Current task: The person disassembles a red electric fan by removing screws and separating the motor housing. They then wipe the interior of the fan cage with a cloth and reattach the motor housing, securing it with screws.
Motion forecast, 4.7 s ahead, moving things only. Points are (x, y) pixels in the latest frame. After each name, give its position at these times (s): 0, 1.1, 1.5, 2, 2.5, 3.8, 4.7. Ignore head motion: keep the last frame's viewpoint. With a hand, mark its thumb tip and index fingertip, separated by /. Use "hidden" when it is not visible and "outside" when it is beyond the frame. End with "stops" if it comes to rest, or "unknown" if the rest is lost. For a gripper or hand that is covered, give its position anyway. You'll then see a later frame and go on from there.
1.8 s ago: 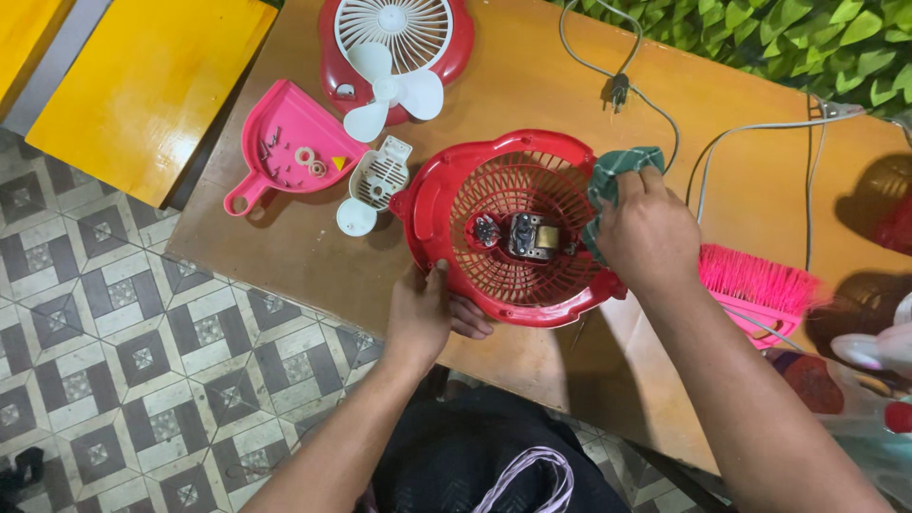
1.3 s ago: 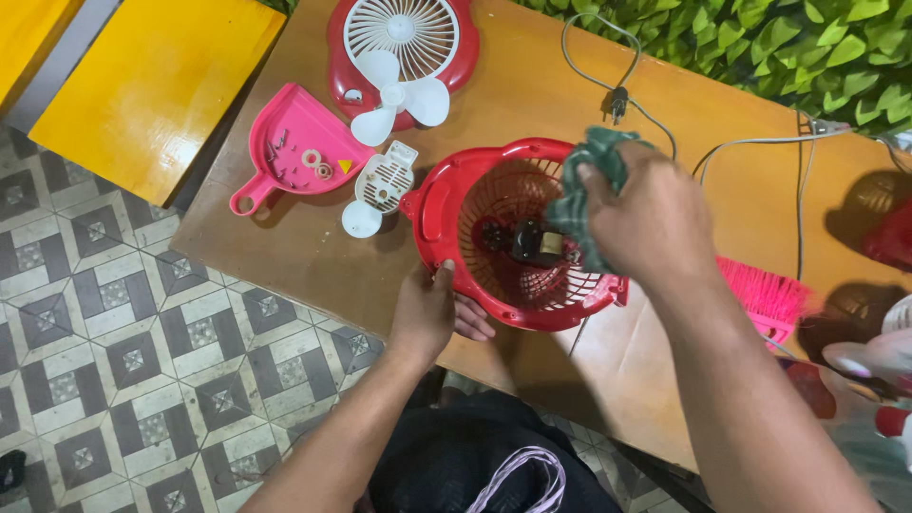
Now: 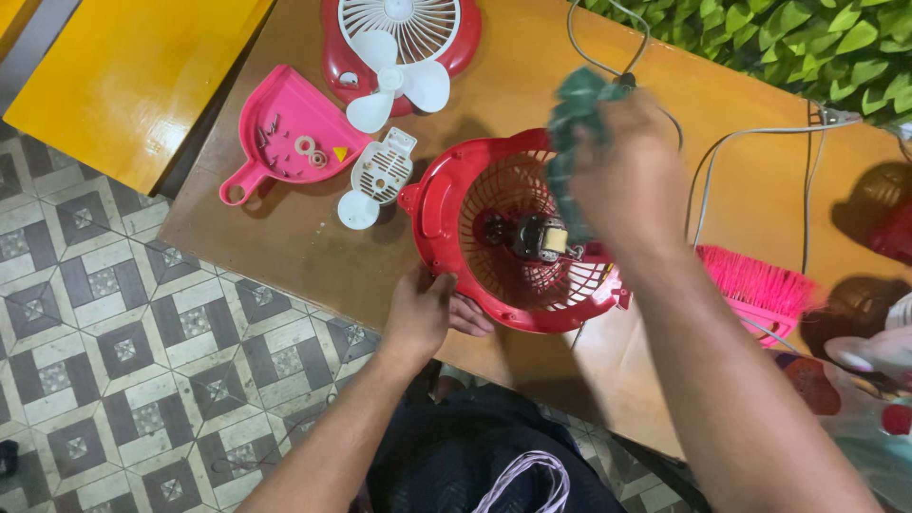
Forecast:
red fan cage with motor: (519, 232) (529, 217) stops
green checked cloth: (579, 143) (669, 327) stops
white slotted motor cover: (379, 172) (379, 172) (373, 182) (366, 174) (362, 174) (360, 183) (361, 235)
left hand: (450, 270)/(462, 264) (363, 255)/(340, 226) (367, 252)/(351, 208) (360, 249)/(348, 214) (362, 253)/(343, 216) (368, 257)/(364, 223) (330, 262)/(346, 271)
right hand: (589, 134)/(597, 115) (586, 351)/(597, 336) (582, 333)/(593, 328) (597, 332)/(609, 329) (599, 331)/(610, 329) (595, 334)/(607, 331) (603, 345)/(619, 337)

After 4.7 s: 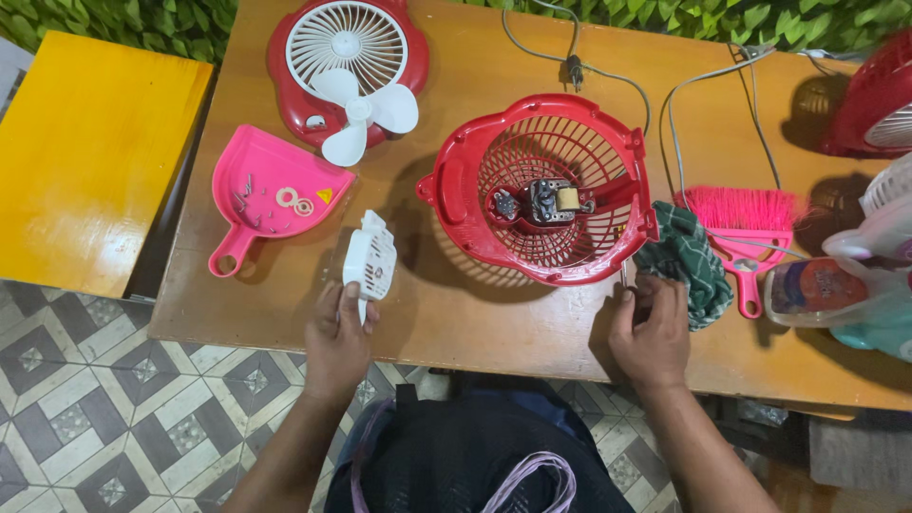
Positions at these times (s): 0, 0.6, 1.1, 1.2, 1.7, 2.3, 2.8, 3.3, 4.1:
white slotted motor cover: (369, 262) (516, 267) (578, 187) (560, 184) (541, 200) (537, 200) (536, 203) stops
left hand: (356, 285)/(371, 292) (469, 230)/(490, 268) (379, 224)/(393, 227) (365, 253)/(381, 262) (387, 282)/(394, 289) (390, 282)/(393, 290) (392, 283)/(393, 290) (393, 284)/(395, 289) (398, 274)/(397, 274)
right hand: (630, 296)/(641, 284) (571, 313)/(598, 204) (579, 232)/(611, 153) (566, 229)/(591, 153) (548, 237)/(562, 165) (548, 236)/(563, 164) (547, 238)/(559, 172) (543, 242)/(540, 166) (540, 240)/(532, 167)

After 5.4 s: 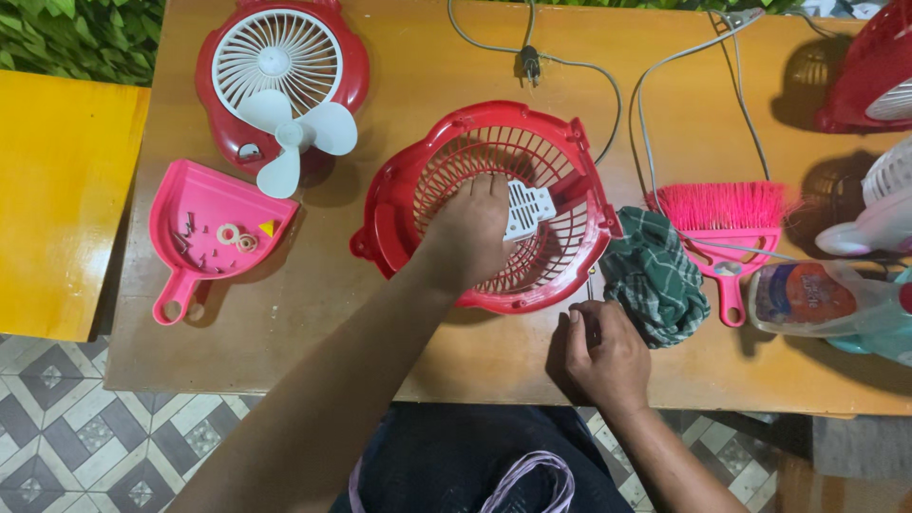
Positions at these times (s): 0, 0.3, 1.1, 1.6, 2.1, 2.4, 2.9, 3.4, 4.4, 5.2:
white slotted motor cover: (519, 209) (518, 206) (514, 221) (517, 222) (518, 212) (519, 212) (517, 197) (509, 184) (497, 193) (510, 201)
left hand: (513, 245)/(505, 187) (513, 246)/(497, 193) (496, 259)/(490, 206) (499, 262)/(493, 194) (508, 248)/(492, 201) (507, 249)/(491, 193) (514, 238)/(489, 174) (505, 228)/(476, 160) (505, 235)/(465, 164) (502, 237)/(485, 172)
right hand: (574, 315)/(580, 314) (576, 313)/(583, 312) (596, 278)/(607, 282) (634, 234)/(642, 223) (589, 197)/(591, 192) (590, 199)/(594, 195) (591, 203)/(591, 202) (594, 199)/(598, 185) (549, 191)/(503, 109) (551, 176)/(497, 107)

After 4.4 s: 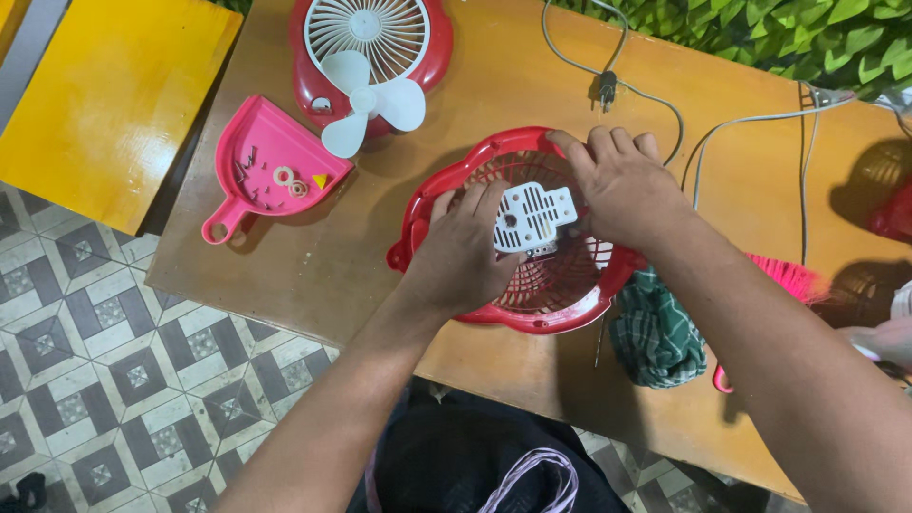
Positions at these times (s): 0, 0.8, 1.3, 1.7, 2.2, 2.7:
white slotted motor cover: (524, 218) (536, 227) stops
left hand: (520, 259)/(502, 183) (519, 258)/(520, 194) (519, 267)/(522, 205) (520, 270)/(520, 206) (511, 268)/(518, 206) (505, 263)/(510, 207)
right hand: (578, 224)/(556, 134) (584, 211)/(551, 131) (576, 195)/(541, 133) (580, 199)/(543, 133) (583, 203)/(536, 136) (582, 214)/(537, 136)

